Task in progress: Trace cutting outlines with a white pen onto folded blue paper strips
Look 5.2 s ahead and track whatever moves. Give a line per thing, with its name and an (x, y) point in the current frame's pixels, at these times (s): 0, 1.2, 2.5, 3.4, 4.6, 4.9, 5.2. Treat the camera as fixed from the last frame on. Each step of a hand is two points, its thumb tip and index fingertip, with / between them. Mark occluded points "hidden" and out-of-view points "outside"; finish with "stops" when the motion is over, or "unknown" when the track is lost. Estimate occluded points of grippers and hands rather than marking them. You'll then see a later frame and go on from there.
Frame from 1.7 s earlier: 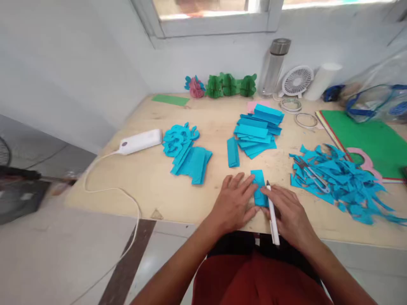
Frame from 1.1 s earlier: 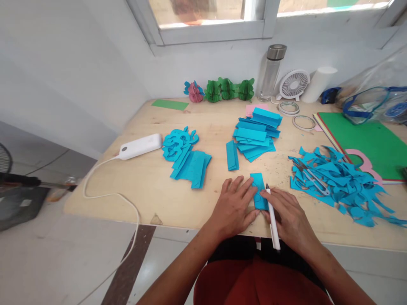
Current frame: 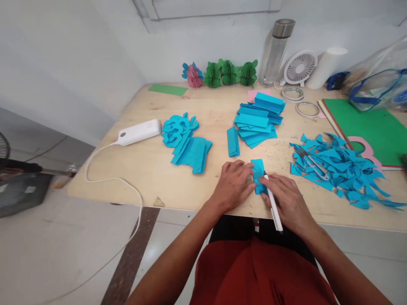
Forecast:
white pen: (273, 203) (270, 201) (270, 201) (270, 201) (295, 204) stops
right hand: (264, 194)/(257, 181) (263, 191)/(255, 179) (264, 191)/(256, 179) (264, 190)/(256, 180) (267, 196)/(265, 198) stops

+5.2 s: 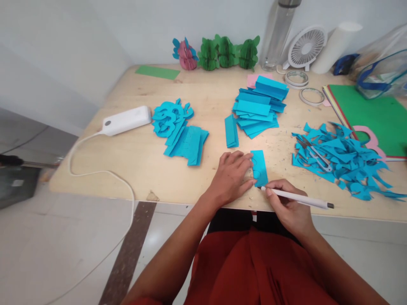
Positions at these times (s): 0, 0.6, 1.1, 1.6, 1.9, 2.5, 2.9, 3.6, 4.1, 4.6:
white pen: (297, 197) (293, 208) (288, 210) (285, 209) (283, 210) (282, 211) stops
left hand: (255, 181)/(254, 169) (254, 181)/(253, 170) (254, 181)/(254, 169) (254, 181)/(253, 170) (254, 181)/(253, 170) (251, 178)/(253, 169) (252, 178)/(253, 170) (254, 181)/(255, 169) (249, 182)/(254, 173) (247, 184)/(254, 173)
right hand: (268, 189)/(266, 191) (274, 192)/(268, 181) (273, 191)/(268, 180) (271, 189)/(268, 180) (270, 189)/(265, 180) stops

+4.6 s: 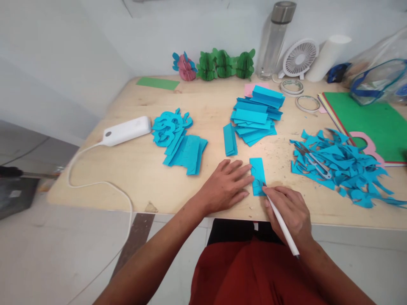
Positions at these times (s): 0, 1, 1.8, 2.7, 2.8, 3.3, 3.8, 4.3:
white pen: (282, 223) (281, 223) (281, 223) (289, 221) (305, 220) (296, 213) (291, 213) (291, 213)
right hand: (268, 200)/(262, 189) (267, 200)/(263, 190) (267, 200)/(264, 190) (272, 201)/(267, 190) (276, 202)/(270, 193) (265, 199)/(265, 202) stops

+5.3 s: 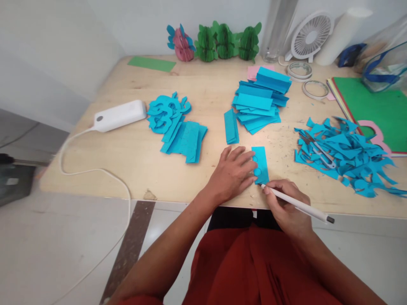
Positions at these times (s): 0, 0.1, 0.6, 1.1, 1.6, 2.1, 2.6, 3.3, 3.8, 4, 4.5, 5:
right hand: (269, 188)/(267, 191) (269, 188)/(267, 191) (265, 189)/(264, 191) (270, 187)/(269, 189) (266, 187)/(264, 191) (265, 189)/(263, 191) (267, 188)/(265, 191) (271, 187)/(270, 191) (273, 186)/(272, 189) (275, 185)/(273, 189) (276, 185)/(274, 187) (277, 184)/(275, 186)

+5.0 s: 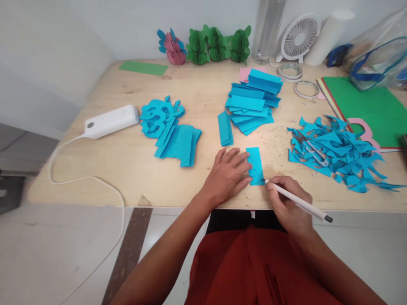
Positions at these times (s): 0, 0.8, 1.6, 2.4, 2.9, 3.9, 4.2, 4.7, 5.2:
white pen: (298, 200) (294, 200) (291, 197) (289, 192) (299, 175) (274, 147) stops
right hand: (271, 184)/(270, 186) (271, 182)/(269, 182) (270, 181)/(267, 180) (268, 178)/(265, 179) (270, 166)/(271, 166) (252, 148)/(253, 149) stops

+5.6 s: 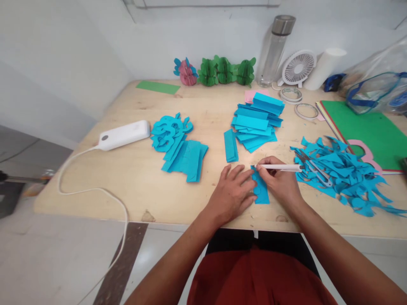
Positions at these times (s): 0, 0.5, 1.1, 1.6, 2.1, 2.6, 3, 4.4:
white pen: (278, 167) (281, 170) (276, 166) (282, 168) (280, 168) (284, 172) (286, 175) (288, 180)
right hand: (258, 166)/(258, 169) (259, 168)/(259, 170) (255, 166)/(256, 168) (259, 166)/(259, 169) (259, 168)/(259, 169) (262, 170)/(262, 173) (264, 173)/(264, 175) (267, 176)/(266, 178)

